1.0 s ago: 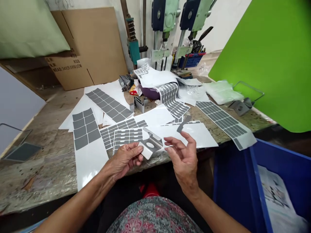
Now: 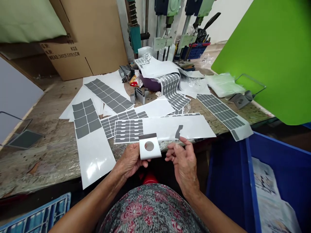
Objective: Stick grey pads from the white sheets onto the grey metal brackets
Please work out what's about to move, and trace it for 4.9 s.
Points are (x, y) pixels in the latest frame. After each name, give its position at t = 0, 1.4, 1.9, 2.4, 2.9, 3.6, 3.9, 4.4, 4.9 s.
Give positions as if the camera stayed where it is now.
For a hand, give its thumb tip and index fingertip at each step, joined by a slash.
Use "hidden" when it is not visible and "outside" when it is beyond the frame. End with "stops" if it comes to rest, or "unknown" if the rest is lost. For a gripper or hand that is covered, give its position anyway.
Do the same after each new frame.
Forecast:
grey metal bracket with round hole: (150, 146) (162, 171) (162, 171) (161, 171) (160, 169) stops
narrow notched grey pad: (179, 131) (161, 158) (161, 158) (161, 157) (159, 157) stops
left hand: (152, 142)/(150, 148) (162, 159)/(165, 153) (160, 156)/(163, 154) (159, 155)/(163, 157) (157, 153)/(160, 151) stops
right hand: (176, 143)/(179, 139) (169, 160)/(172, 164) (170, 161)/(171, 165) (168, 161)/(171, 166) (170, 161)/(168, 164) (169, 157)/(170, 162) (168, 157)/(169, 160) (168, 158)/(169, 161) (168, 157)/(171, 163)

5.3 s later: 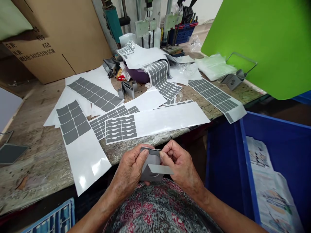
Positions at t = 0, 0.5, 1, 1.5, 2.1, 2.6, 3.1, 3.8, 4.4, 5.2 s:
grey metal bracket with round hole: (154, 166) (155, 166) (156, 168) (155, 167) (144, 167) (146, 168) (151, 177) (157, 187) (151, 181) (143, 177)
narrow notched grey pad: (152, 151) (153, 152) (153, 153) (151, 152) (149, 153) (149, 154) (149, 162) (149, 164) (150, 167) hidden
left hand: (150, 149)/(154, 148) (152, 150)/(155, 149) (153, 151)/(157, 153) (151, 151)/(154, 151) (146, 149)/(150, 152) (146, 151)/(150, 153) (155, 167)/(157, 166) (160, 175)/(155, 182) (153, 171)/(155, 171) (151, 163)/(151, 166)
right hand: (161, 151)/(165, 158) (162, 151)/(165, 158) (162, 153)/(165, 159) (158, 152)/(163, 154) (162, 147)/(159, 155) (157, 156)/(156, 158) (158, 166)/(162, 171) (153, 165)/(158, 172) (164, 171)/(162, 172) (149, 174)/(145, 179)

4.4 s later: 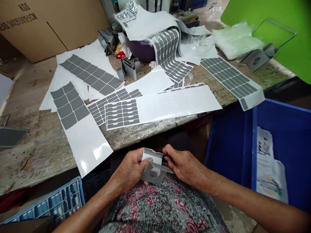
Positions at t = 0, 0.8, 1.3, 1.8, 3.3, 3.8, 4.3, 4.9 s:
grey metal bracket with round hole: (154, 167) (146, 164) (158, 188) (137, 145) (116, 100) (121, 101) (146, 138) (147, 138)
small rectangular grey pad: hidden hidden hidden hidden (135, 94) (128, 82) (142, 124) (145, 125)
left hand: (157, 158)/(159, 158) (155, 151)/(154, 153) (153, 168)/(164, 158) (130, 132)/(135, 134) (111, 95)/(115, 97) (116, 97)/(122, 103) (140, 129)/(146, 134) (142, 130)/(148, 135)
right hand: (167, 158)/(165, 159) (153, 161)/(148, 166) (152, 174)/(162, 176) (134, 131)/(134, 133) (133, 88)/(136, 89) (132, 79)/(139, 82) (151, 119)/(155, 121) (152, 120)/(155, 122)

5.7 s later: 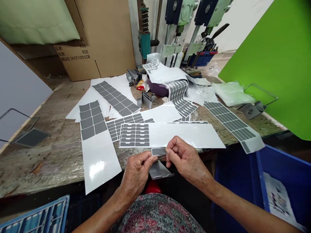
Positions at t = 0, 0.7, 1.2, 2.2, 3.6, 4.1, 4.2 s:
grey metal bracket with round hole: (159, 164) (157, 164) (155, 164) (153, 177) (151, 167) (145, 162) (142, 162)
small rectangular grey pad: (159, 151) (157, 151) (154, 152) (152, 165) hidden hidden hidden
left hand: (156, 157)/(158, 164) (154, 156)/(156, 164) (152, 156)/(152, 165) (154, 165)/(153, 169) (141, 158)/(142, 152) (139, 172)/(145, 174) (139, 172)/(144, 181)
right hand: (166, 148)/(168, 151) (165, 149)/(166, 151) (163, 150)/(163, 152) (159, 162)/(162, 174) (159, 161)/(159, 166) (154, 165)/(153, 167) (151, 165)/(150, 168)

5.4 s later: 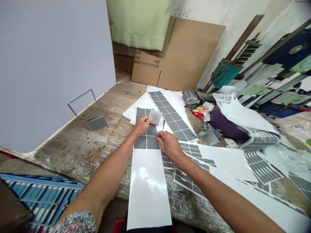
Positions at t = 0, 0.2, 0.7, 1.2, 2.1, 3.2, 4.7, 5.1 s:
grey metal bracket with round hole: (155, 118) (155, 118) (153, 118) (152, 117) (152, 117) (216, 169) (255, 223) outside
large square grey pad: (153, 142) (153, 142) (153, 142) (153, 142) hidden outside outside outside
left hand: (154, 118)/(153, 122) (154, 119)/(152, 122) (153, 117)/(152, 119) (152, 116)/(151, 117) (152, 117)/(151, 118) (224, 172)/(215, 170) outside/(256, 232) outside
right hand: (158, 138)/(157, 138) (158, 138)/(157, 138) (156, 138)/(153, 134) (147, 138)/(146, 138) (147, 138)/(145, 138) outside outside outside

